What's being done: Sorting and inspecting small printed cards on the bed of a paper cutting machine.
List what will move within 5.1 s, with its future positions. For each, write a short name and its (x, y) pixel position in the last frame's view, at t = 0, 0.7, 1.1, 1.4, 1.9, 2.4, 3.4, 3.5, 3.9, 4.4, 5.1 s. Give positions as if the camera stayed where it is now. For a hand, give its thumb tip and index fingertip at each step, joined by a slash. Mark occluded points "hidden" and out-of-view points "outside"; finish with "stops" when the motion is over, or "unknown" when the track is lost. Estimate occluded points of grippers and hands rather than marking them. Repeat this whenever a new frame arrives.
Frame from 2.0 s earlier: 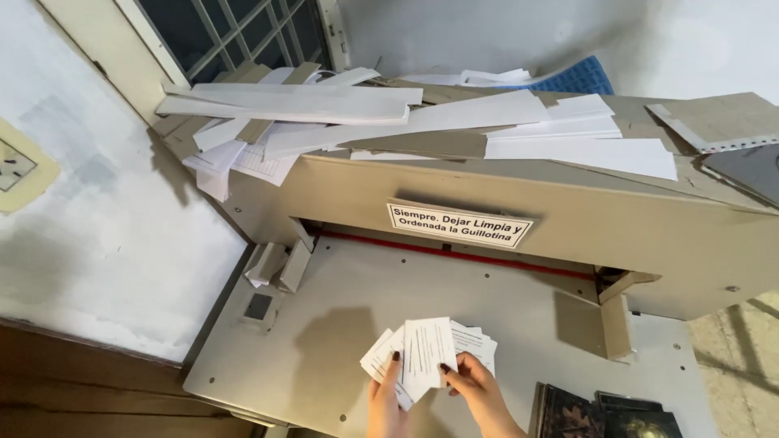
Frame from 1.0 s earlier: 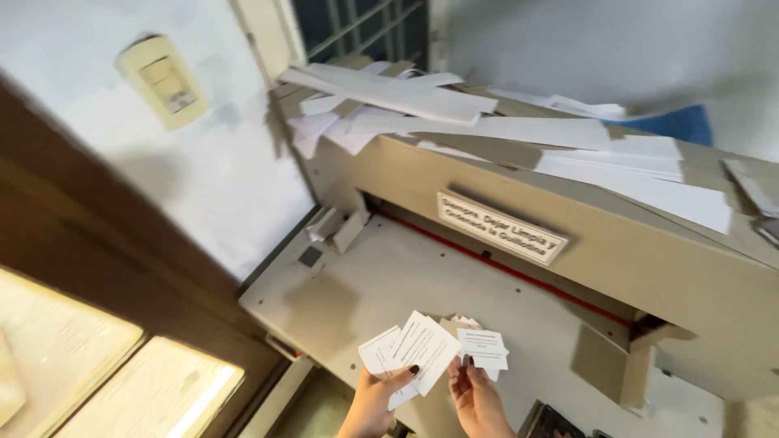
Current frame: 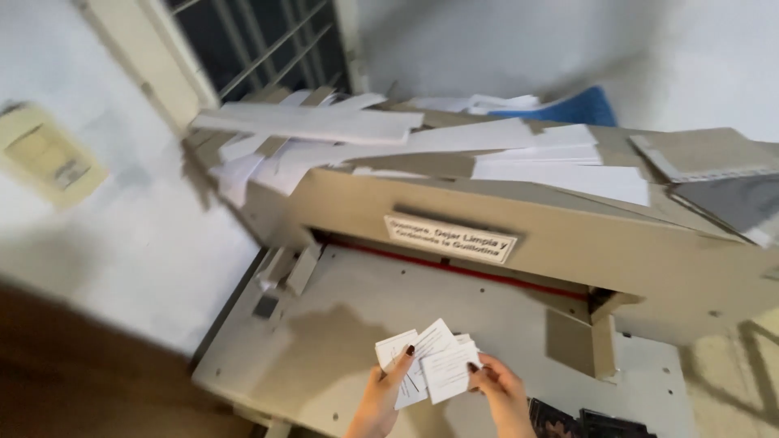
fanned bunch of white printed cards: (408, 359) (409, 355) (405, 368) (394, 364) (374, 344) (395, 356) (386, 376) (384, 378) (392, 381) (391, 377) (394, 370)
single white printed card: hidden hidden (425, 383) (415, 381) (449, 357) hidden hidden hidden hidden hidden hidden
single white printed card: hidden hidden hidden hidden hidden (429, 364) (429, 344) (443, 346) (440, 365) hidden hidden
left hand: (411, 352)/(422, 353) (412, 374)/(410, 350) (404, 368)/(405, 365) (391, 365)/(390, 350) (376, 345)/(367, 334) (410, 359)/(395, 347) (392, 363)/(393, 361) (373, 366)/(386, 361) (403, 368)/(396, 366) (388, 362)/(396, 350) (391, 355)/(398, 358)
right hand: (474, 373)/(473, 358) (468, 371)/(461, 373) (441, 389)/(450, 372) (474, 376)/(465, 369) (462, 369)/(461, 354) (445, 375)/(447, 382) (445, 333)/(437, 321) (458, 335)/(448, 301) (441, 360)/(435, 337) (457, 348)/(446, 344) (475, 378)/(472, 376)

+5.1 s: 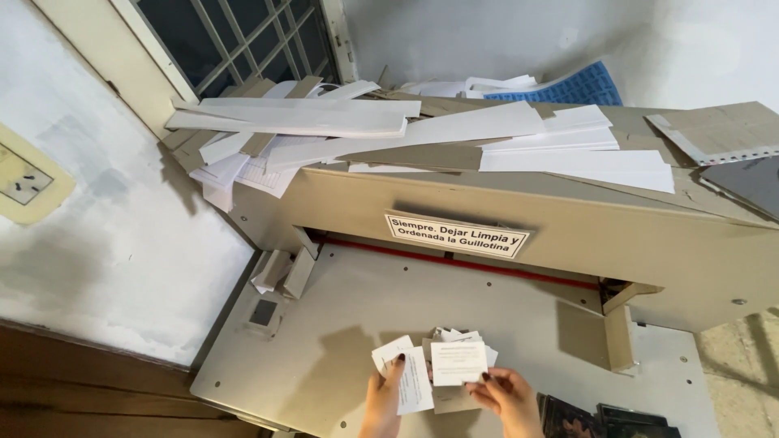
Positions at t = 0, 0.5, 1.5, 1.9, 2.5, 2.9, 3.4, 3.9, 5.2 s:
fanned bunch of white printed cards: (404, 374) (425, 368) (461, 336) (447, 312) (447, 312) (455, 326) (429, 328) (413, 332) (452, 337)
single white printed card: hidden hidden hidden hidden hidden (463, 381) (528, 352) (502, 366) hidden
left hand: (400, 358)/(407, 360) (438, 361)/(434, 350) (480, 334)/(472, 337) (455, 313)/(454, 302) (452, 308)/(461, 309) (464, 332)/(463, 318) (437, 329)/(440, 319) (420, 327)/(421, 324) (460, 342)/(462, 328)
right hand: (488, 376)/(485, 375) (481, 383)/(479, 381) (478, 362)/(480, 375) (479, 391)/(503, 411) (482, 386)/(484, 407) (483, 388)/(486, 413) (551, 368)/(539, 386) (523, 388)/(513, 403) (485, 391)/(506, 419)

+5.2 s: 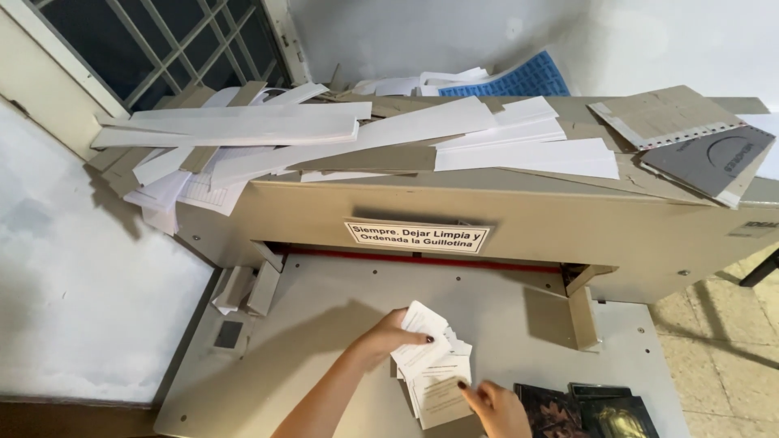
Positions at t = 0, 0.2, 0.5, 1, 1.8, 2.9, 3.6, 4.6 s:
fanned bunch of white printed cards: (422, 337) (434, 349) (421, 338) (434, 347) (434, 351) (424, 335) (423, 340) (417, 331)
left hand: (431, 342)/(433, 327) (440, 361)/(441, 347) (432, 333)/(433, 331) (441, 367)/(440, 349) (444, 359)/(441, 344) (432, 333)/(434, 321) (432, 339)/(432, 327) (418, 313)/(425, 318)
right hand: (461, 386)/(482, 410) (458, 365)/(459, 382) (464, 387)/(469, 404) (452, 358)/(455, 374) (456, 366)/(454, 381) (458, 378)/(480, 391) (455, 368)/(465, 385) (461, 386)/(472, 402)

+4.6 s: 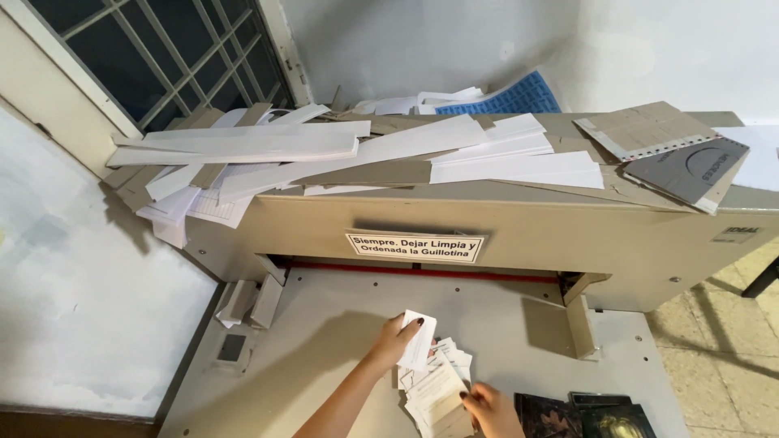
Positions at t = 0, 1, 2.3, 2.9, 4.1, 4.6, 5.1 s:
fanned bunch of white printed cards: (416, 339) (434, 373) hidden hidden hidden hidden hidden
pile of printed cards with dark rose backs: (437, 392) (445, 399) (459, 437) (457, 396) (460, 399) (458, 398) (444, 394)
left hand: (417, 321)/(424, 327) (450, 366)/(434, 369) outside/(453, 431) (442, 409)/(450, 383) (452, 401)/(440, 373) (448, 390)/(447, 390) (430, 378)/(460, 370)
right hand: (461, 395)/(472, 412) (475, 397)/(495, 415) outside/(454, 421) (470, 407)/(458, 382) (467, 414)/(468, 385) (453, 405)/(465, 398) outside/(449, 370)

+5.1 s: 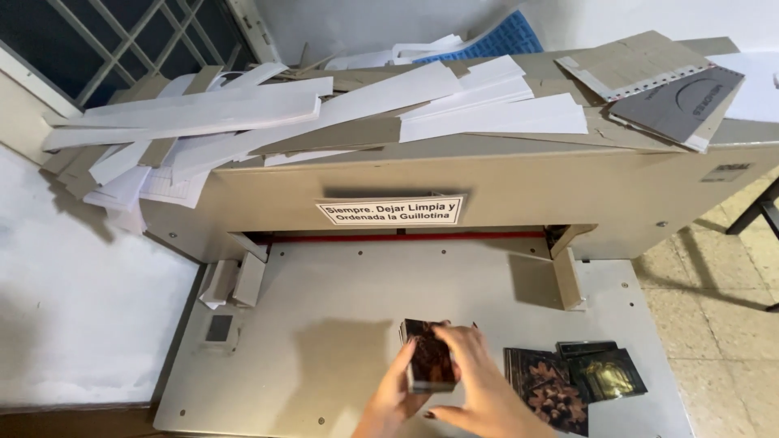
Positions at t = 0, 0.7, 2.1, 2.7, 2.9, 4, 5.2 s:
pile of printed cards with dark rose backs: (428, 355) (434, 396) (501, 287) (515, 280) stops
stack of cards with dark floral backs: (548, 388) (548, 388) (548, 388) (548, 388) (548, 388) (555, 369) (548, 395)
left hand: (416, 340)/(447, 329) (453, 369)/(463, 363) (437, 350)/(448, 352) (432, 375)/(441, 373) (443, 371)/(455, 373) (529, 424)/(534, 348) (517, 415)/(506, 382)
right hand: (428, 410)/(434, 331) (424, 432)/(423, 335) (477, 289)/(507, 273) (488, 271)/(525, 248) (525, 293)/(555, 274) (541, 385)/(560, 376) (523, 401)/(528, 393)

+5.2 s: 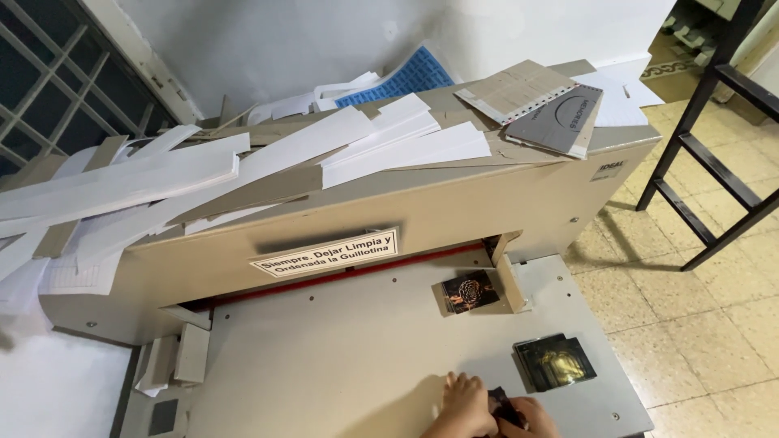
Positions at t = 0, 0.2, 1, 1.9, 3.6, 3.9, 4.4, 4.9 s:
stack of cards with dark floral backs: (505, 411) (486, 407) (444, 393) (434, 409) (390, 409) (359, 388) (374, 405) (358, 419)
single white printed card: hidden hidden hidden hidden (385, 376) (426, 347) (413, 366) (422, 370)
left hand: (492, 432)/(477, 400) (484, 435)/(472, 396) (454, 406)/(438, 385) (413, 432)/(427, 401) (390, 419)/(386, 389) (345, 371)/(378, 369) (372, 386)/(381, 401) (356, 410)/(386, 409)
right hand: (497, 414)/(501, 404) (489, 414)/(488, 396) (459, 403)/(455, 387) (439, 411)/(427, 393) (406, 363)/(391, 350) (409, 332)/(393, 338) (418, 382)/(408, 367) (441, 362)/(440, 358)

